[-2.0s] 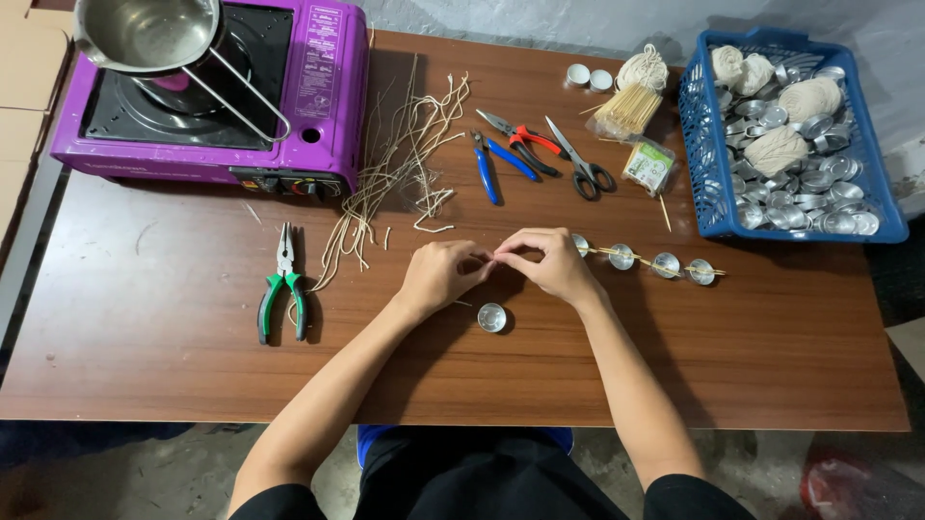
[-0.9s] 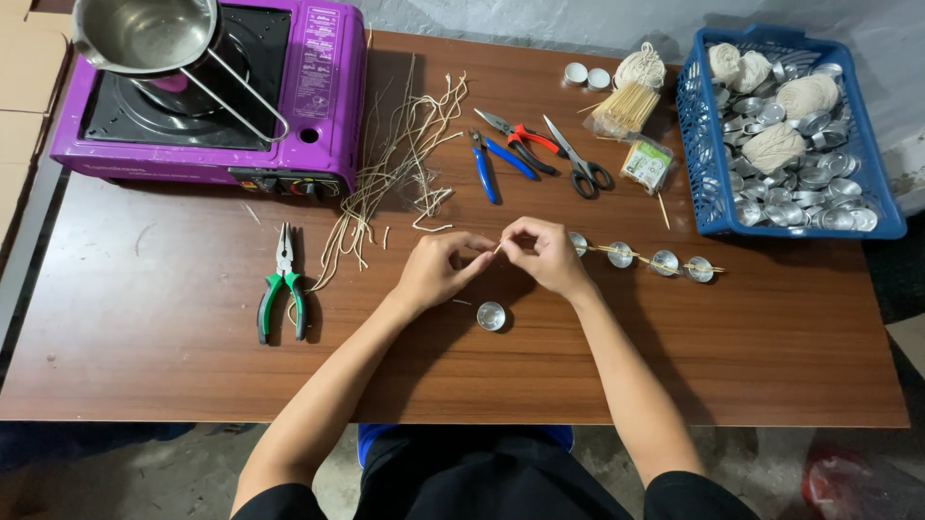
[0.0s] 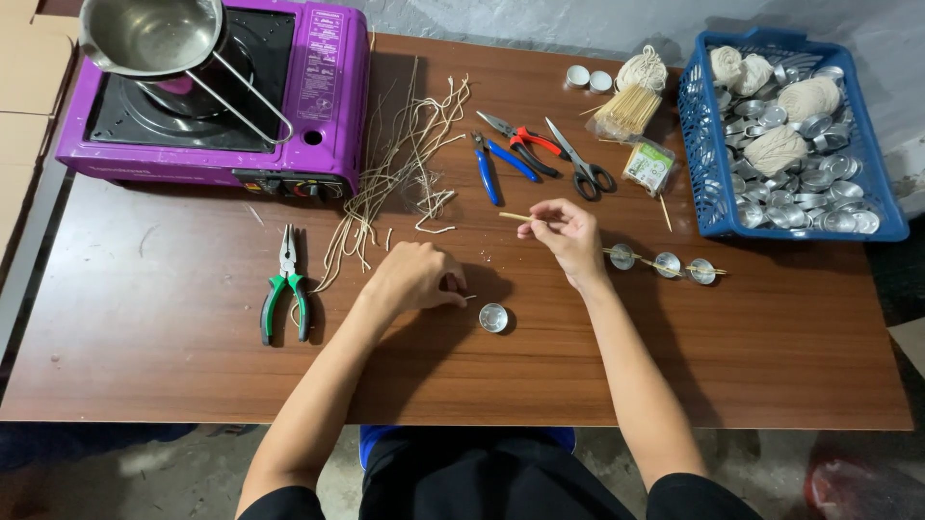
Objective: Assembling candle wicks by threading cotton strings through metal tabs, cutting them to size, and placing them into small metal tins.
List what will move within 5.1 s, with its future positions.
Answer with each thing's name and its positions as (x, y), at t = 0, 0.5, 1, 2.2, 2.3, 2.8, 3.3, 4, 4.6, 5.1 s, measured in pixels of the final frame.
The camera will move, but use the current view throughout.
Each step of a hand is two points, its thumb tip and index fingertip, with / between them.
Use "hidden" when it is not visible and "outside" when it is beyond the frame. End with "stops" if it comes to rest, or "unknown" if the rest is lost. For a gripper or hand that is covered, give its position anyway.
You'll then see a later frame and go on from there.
pair of thin wooden sticks: (525, 218) (510, 227) (502, 234) (489, 239) (489, 239) (488, 239) (480, 236) (471, 221) (494, 236) (493, 235)
short cotton wick piece: (468, 298) (475, 224) (476, 223) (467, 233) (469, 234) hidden hidden (485, 240) hidden hidden
left hand: (461, 301)/(454, 287) (473, 236)/(470, 227) (478, 231)/(472, 219) (484, 249)/(477, 220) (483, 250)/(473, 222) (469, 236)/(470, 229) (486, 241)/(483, 234) (469, 222)/(467, 222) (485, 245)/(488, 237) (489, 243)/(488, 231)
right hand: (531, 223)/(531, 212) (512, 230)/(512, 220) (500, 239)/(505, 233) (490, 243)/(486, 238) (493, 241)/(488, 236) (494, 242)/(491, 235) (481, 253)/(485, 228) (482, 254)/(491, 233) (504, 232)/(507, 215) (497, 236)/(498, 225)

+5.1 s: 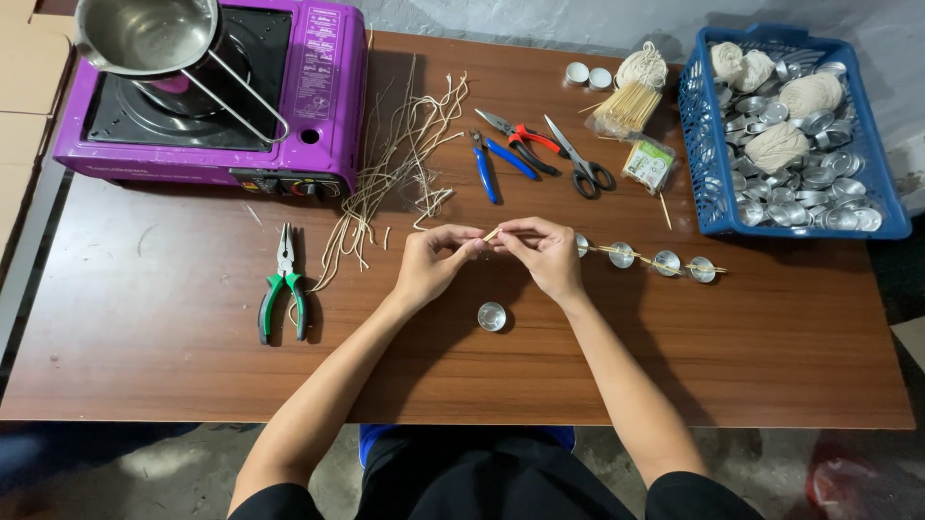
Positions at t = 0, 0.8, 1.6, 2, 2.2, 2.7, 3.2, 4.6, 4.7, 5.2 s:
left hand: (486, 243)/(485, 231) (486, 246)/(484, 231) (485, 245)/(482, 230) (485, 244)/(481, 226) (481, 238)/(487, 229) (476, 237)/(477, 235) (478, 232)/(479, 239) (480, 240)/(479, 249) (476, 240)/(477, 249) (475, 234)/(474, 243)

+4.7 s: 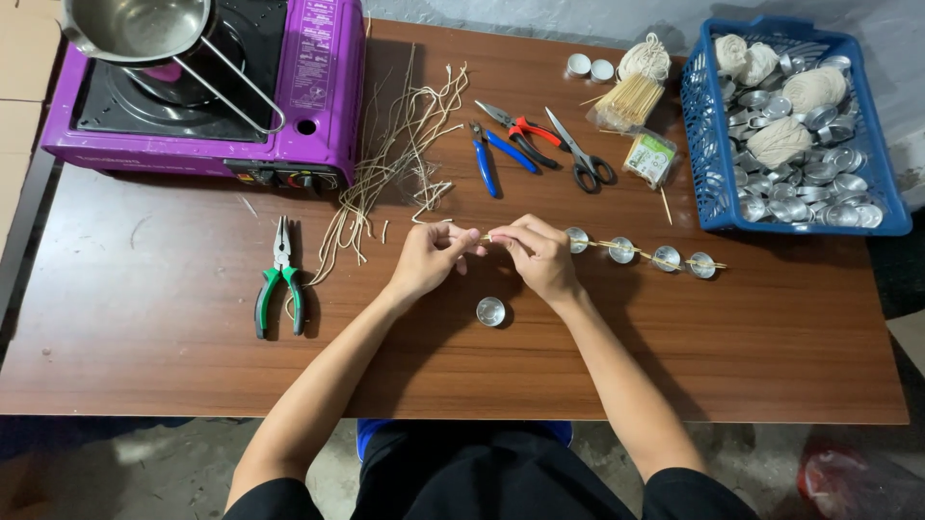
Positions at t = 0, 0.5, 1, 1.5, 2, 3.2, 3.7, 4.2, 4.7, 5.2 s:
small round metal tin: (490, 311) (490, 311) (490, 311) (490, 311) (490, 311) (501, 300) (528, 236) (527, 236) (542, 234) (542, 234)
pair of thin wooden sticks: (487, 238) (486, 233) (486, 237) (496, 289) (495, 311) (507, 295) (533, 233) (532, 232) (545, 230) (545, 230)
short cotton wick piece: hidden hidden hidden (495, 290) (494, 313) hidden hidden hidden hidden hidden
left hand: (477, 233)/(477, 243) (475, 227)/(474, 236) (476, 235)/(474, 243) (478, 289)/(472, 296) (475, 315)/(471, 315) (480, 291)/(467, 301) (479, 294)/(467, 301) (478, 294)/(466, 301) (484, 293)/(473, 299) (491, 287)/(479, 296)
right hand: (494, 234)/(491, 235) (492, 230)/(490, 232) (494, 232)/(491, 235) (512, 288)/(510, 287) (510, 314)/(509, 313) (501, 318)/(500, 288) (527, 256)/(530, 227) (528, 257)/(531, 226) (550, 258)/(556, 215) (721, 284)/(739, 243)

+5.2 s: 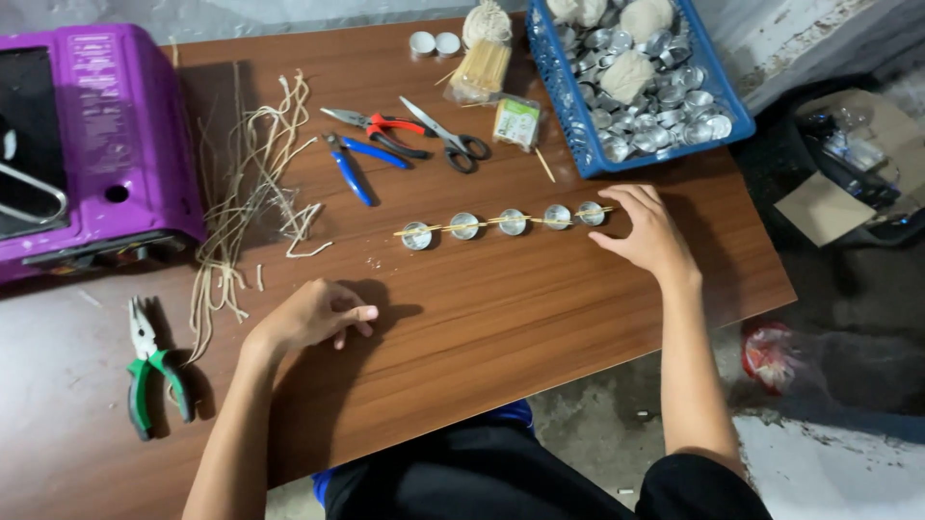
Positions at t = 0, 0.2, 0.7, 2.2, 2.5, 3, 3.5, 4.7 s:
right hand: (596, 237)/(599, 194) (590, 237)/(594, 196) (597, 227)/(599, 198) (574, 232)/(574, 207) (574, 223)/(574, 216) (571, 221)/(571, 218) (573, 212)/(572, 210) (503, 253)/(503, 216)

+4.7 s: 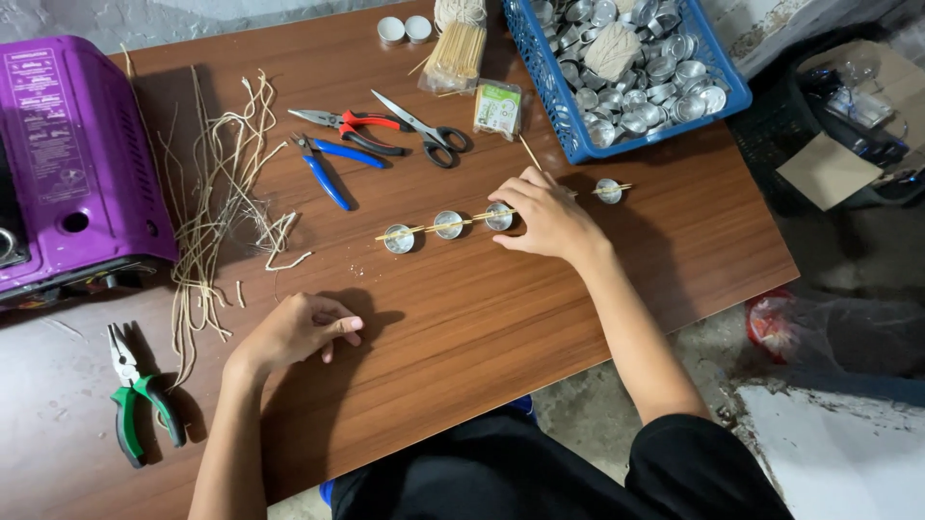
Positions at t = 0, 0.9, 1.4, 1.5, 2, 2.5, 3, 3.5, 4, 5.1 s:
small round metal tin: (399, 238) (399, 238) (399, 238) (399, 238) (399, 238) (399, 238) (399, 238) (399, 238) (399, 238) (419, 232)
pair of thin wooden sticks: (399, 234) (399, 234) (399, 234) (399, 234) (399, 234) (399, 234) (399, 234) (399, 234) (399, 234) (419, 228)
metal tin with wick and sticks: (448, 224) (448, 224) (448, 224) (448, 224) (448, 224) (451, 224) (477, 222) (487, 217) (491, 213) hidden
metal tin with wick and sticks: (499, 217) (518, 206) stops
right hand: (498, 242)/(495, 203) (516, 229)/(512, 197) (521, 225)/(519, 194) (521, 224)/(519, 194) (502, 239)/(496, 191) (448, 246)/(442, 213) (475, 244)/(469, 213) (484, 237)/(478, 208) (488, 233)/(481, 203) (423, 257)/(410, 223)

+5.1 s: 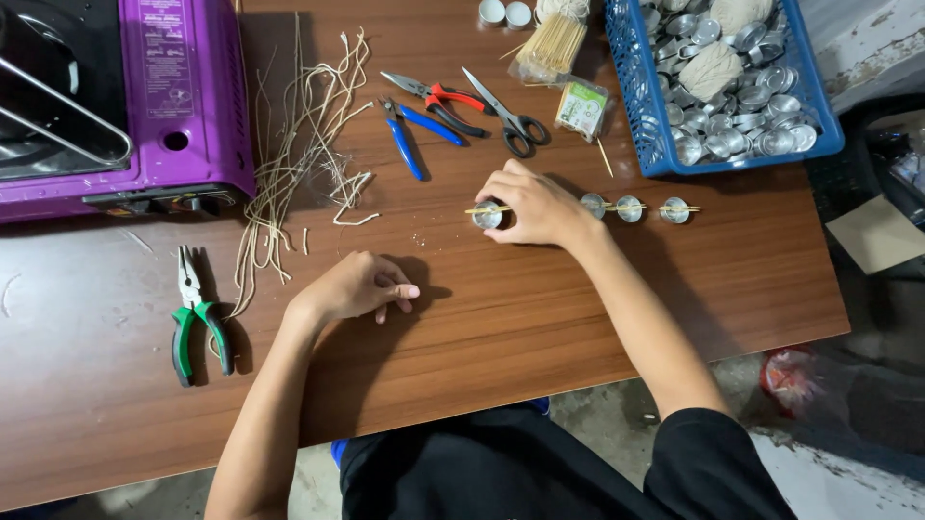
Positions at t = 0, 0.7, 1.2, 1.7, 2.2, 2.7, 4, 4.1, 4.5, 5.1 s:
small round metal tin: (487, 215) (520, 210) stops
pair of thin wooden sticks: (488, 211) (521, 205) stops
empty round metal tin: hidden hidden hidden hidden hidden hidden (469, 249) (447, 264) (445, 274) (443, 265)
left hand: (412, 293)/(411, 298) (414, 292)/(413, 296) (413, 291)/(412, 296) (414, 291)/(411, 296) (429, 258)/(430, 265) (437, 257)/(435, 252) (378, 228)/(371, 217) (356, 224)/(340, 211) (332, 214)/(321, 195) (344, 218)/(331, 209)
right hand: (491, 239)/(485, 204) (521, 230)/(517, 199) (524, 230)/(521, 199) (526, 238)/(525, 195) (714, 91)/(718, 74) (685, 44)/(668, 32) (461, 272)/(454, 239) (442, 289)/(436, 253) (443, 295)/(436, 251) (567, 175)/(575, 167)

